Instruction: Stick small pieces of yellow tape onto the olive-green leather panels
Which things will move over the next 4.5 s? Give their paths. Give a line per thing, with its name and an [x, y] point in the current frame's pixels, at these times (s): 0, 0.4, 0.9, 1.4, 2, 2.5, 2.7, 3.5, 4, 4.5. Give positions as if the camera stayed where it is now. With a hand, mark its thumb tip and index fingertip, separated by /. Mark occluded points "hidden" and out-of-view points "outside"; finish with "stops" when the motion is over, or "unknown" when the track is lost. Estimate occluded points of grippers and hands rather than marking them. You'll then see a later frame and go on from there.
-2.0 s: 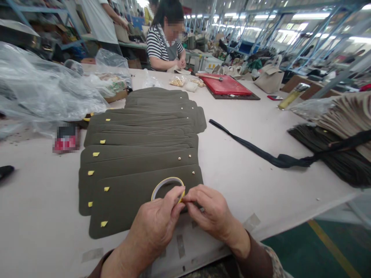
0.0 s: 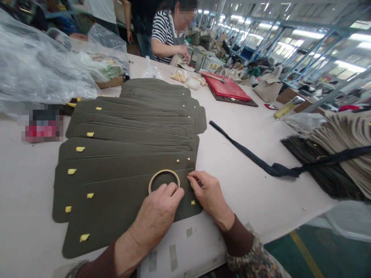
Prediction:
roll of yellow tape: [164, 185] [154, 179] [159, 196] [149, 201] [147, 191] [143, 193] [144, 192] [147, 186] [152, 205] [148, 203]
olive-green leather panel: [136, 208] [126, 237] [128, 241] [128, 241] [128, 241] [128, 241] [128, 241] [123, 242] [123, 236] [123, 236]
left hand: [174, 198]/[177, 201] [169, 192]/[175, 184] [174, 209]/[176, 192] [163, 209]/[167, 214] [157, 209]/[162, 209] [156, 206]/[161, 208] [157, 204]/[161, 207] [156, 204]/[164, 203] [166, 219]/[171, 203] [162, 216]/[167, 217]
right hand: [191, 178]/[186, 178] [193, 201]/[191, 206] [184, 206]/[175, 209] [177, 206]/[171, 209] [181, 191]/[177, 194] [181, 190]/[181, 185] [181, 194]/[180, 197] [180, 200]/[177, 200] [178, 215]/[168, 217] [176, 211]/[170, 219]

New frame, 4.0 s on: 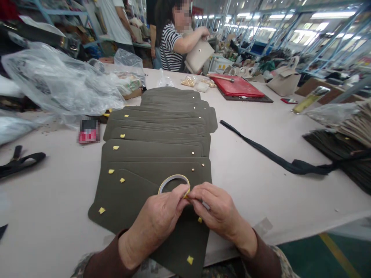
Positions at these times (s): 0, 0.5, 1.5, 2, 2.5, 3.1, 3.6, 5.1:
roll of yellow tape: [174, 190] [170, 190] [168, 174] [167, 176] [135, 189] [76, 213] [82, 209] [105, 177]
olive-green leather panel: [153, 218] [153, 218] [153, 218] [153, 218] [153, 218] [153, 218] [153, 218] [166, 220]
olive-green leather panel: [152, 174] [152, 174] [152, 174] [152, 174] [152, 174] [152, 174] [152, 174] [173, 182]
left hand: [186, 202]/[189, 189] [182, 201]/[186, 202] [178, 188]/[182, 188] [173, 186]/[182, 187] unknown
right hand: [195, 199]/[187, 200] [194, 197]/[189, 203] [194, 170]/[192, 170] [194, 171]/[192, 176] [192, 171]/[191, 173] stops

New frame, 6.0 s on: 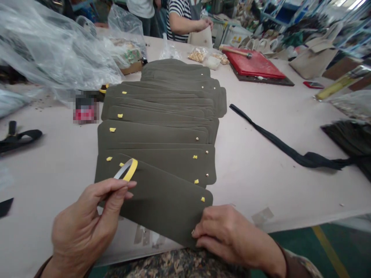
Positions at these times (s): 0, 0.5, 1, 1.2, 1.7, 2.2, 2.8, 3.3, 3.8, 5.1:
roll of yellow tape: [122, 167] [152, 158] [169, 141] [166, 139] [186, 152] [181, 166] [179, 174] [178, 166] [176, 167] [168, 155]
olive-green leather panel: [157, 199] [155, 201] [148, 204] stops
olive-green leather panel: [168, 164] [168, 164] [168, 164] [168, 164] [168, 164] [168, 164] [168, 164] [168, 164] [168, 164] [146, 163]
olive-green leather panel: [165, 147] [165, 147] [189, 142] [160, 147] [160, 147] [160, 147] [160, 147] [160, 147] [160, 147] [147, 153]
right hand: [200, 244]/[196, 244] [204, 216]/[201, 213] [220, 168]/[213, 165] [215, 159]/[207, 151] [211, 163]/[205, 162] [202, 180]/[194, 178] [203, 182]/[202, 187] [213, 173]/[213, 177] [210, 178]/[208, 182] [210, 181]/[206, 184]

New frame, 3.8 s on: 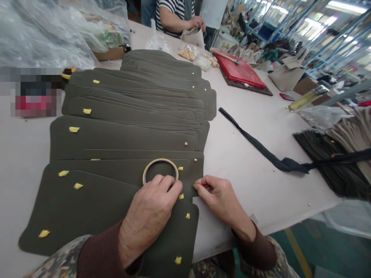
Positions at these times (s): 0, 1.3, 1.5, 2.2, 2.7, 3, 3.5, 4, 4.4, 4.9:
roll of yellow tape: [161, 175] [152, 164] [167, 175] [166, 179] [160, 161] [159, 161] [158, 162] [143, 151] [146, 157] [156, 175]
olive-green leather panel: [130, 171] [121, 178] [126, 175] [126, 175] [126, 175] [126, 175] [126, 175] [126, 175] [126, 175] hidden
olive-green leather panel: [136, 155] [126, 159] [133, 160] [133, 160] [133, 160] [133, 160] [133, 160] [116, 166] [112, 173] [112, 180]
left hand: [170, 193]/[178, 191] [167, 178]/[173, 175] [177, 191]/[187, 181] [181, 192]/[185, 193] [172, 173]/[176, 173] [172, 174]/[175, 175] [173, 174]/[176, 173] [163, 162]/[164, 160] [163, 168]/[163, 171] [173, 188]/[182, 167]
right hand: [198, 187]/[196, 192] [199, 191]/[195, 194] [203, 184]/[198, 178] [194, 190]/[186, 195] [199, 165]/[197, 168] [195, 165]/[193, 168] [198, 167]/[195, 170] [196, 177]/[194, 181] [194, 175]/[192, 169] [187, 186]/[180, 177]

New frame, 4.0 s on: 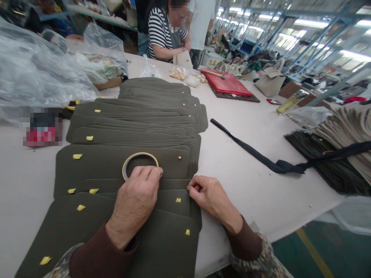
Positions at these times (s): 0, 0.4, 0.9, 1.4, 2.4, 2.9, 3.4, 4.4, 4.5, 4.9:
roll of yellow tape: [140, 168] [143, 174] [152, 190] [146, 191] [145, 187] [146, 186] [143, 183] [153, 180] [154, 179] [154, 173]
olive-green leather panel: [116, 185] [112, 193] [114, 199] stops
olive-green leather panel: [119, 164] [119, 164] [119, 164] [119, 164] [119, 164] [119, 164] [117, 177] [122, 175] stops
left hand: [159, 177]/[161, 175] [160, 183]/[160, 186] [169, 202]/[176, 180] [164, 204]/[167, 201] [158, 200]/[162, 202] [157, 200]/[163, 202] [159, 198]/[165, 193] [167, 190]/[173, 189] [169, 190]/[174, 190] [165, 184]/[170, 183]
right hand: [193, 188]/[191, 192] [191, 187]/[189, 181] [181, 198]/[174, 190] [176, 202]/[168, 205] [179, 184]/[175, 185] [181, 186]/[179, 188] [180, 191]/[178, 195] [176, 185]/[175, 188] [175, 181]/[175, 184] [183, 169]/[183, 170]

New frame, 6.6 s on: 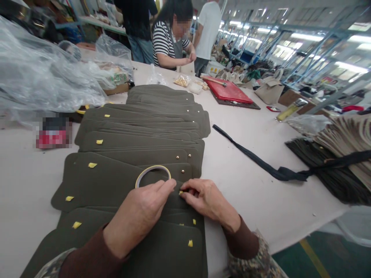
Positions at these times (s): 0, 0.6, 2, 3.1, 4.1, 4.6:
roll of yellow tape: [153, 181] [161, 185] [156, 172] [154, 184] stops
olive-green leather panel: [136, 158] [136, 158] [136, 166] [133, 170] stops
left hand: [169, 193]/[175, 190] [174, 198]/[178, 184] [168, 184]/[169, 185] [169, 193]/[172, 175] [167, 203]/[170, 204] [168, 203]/[169, 204]
right hand: [185, 193]/[182, 192] [183, 194]/[178, 197] [187, 173]/[187, 173] [178, 190]/[169, 188] [186, 196]/[184, 201] [188, 195]/[187, 193]

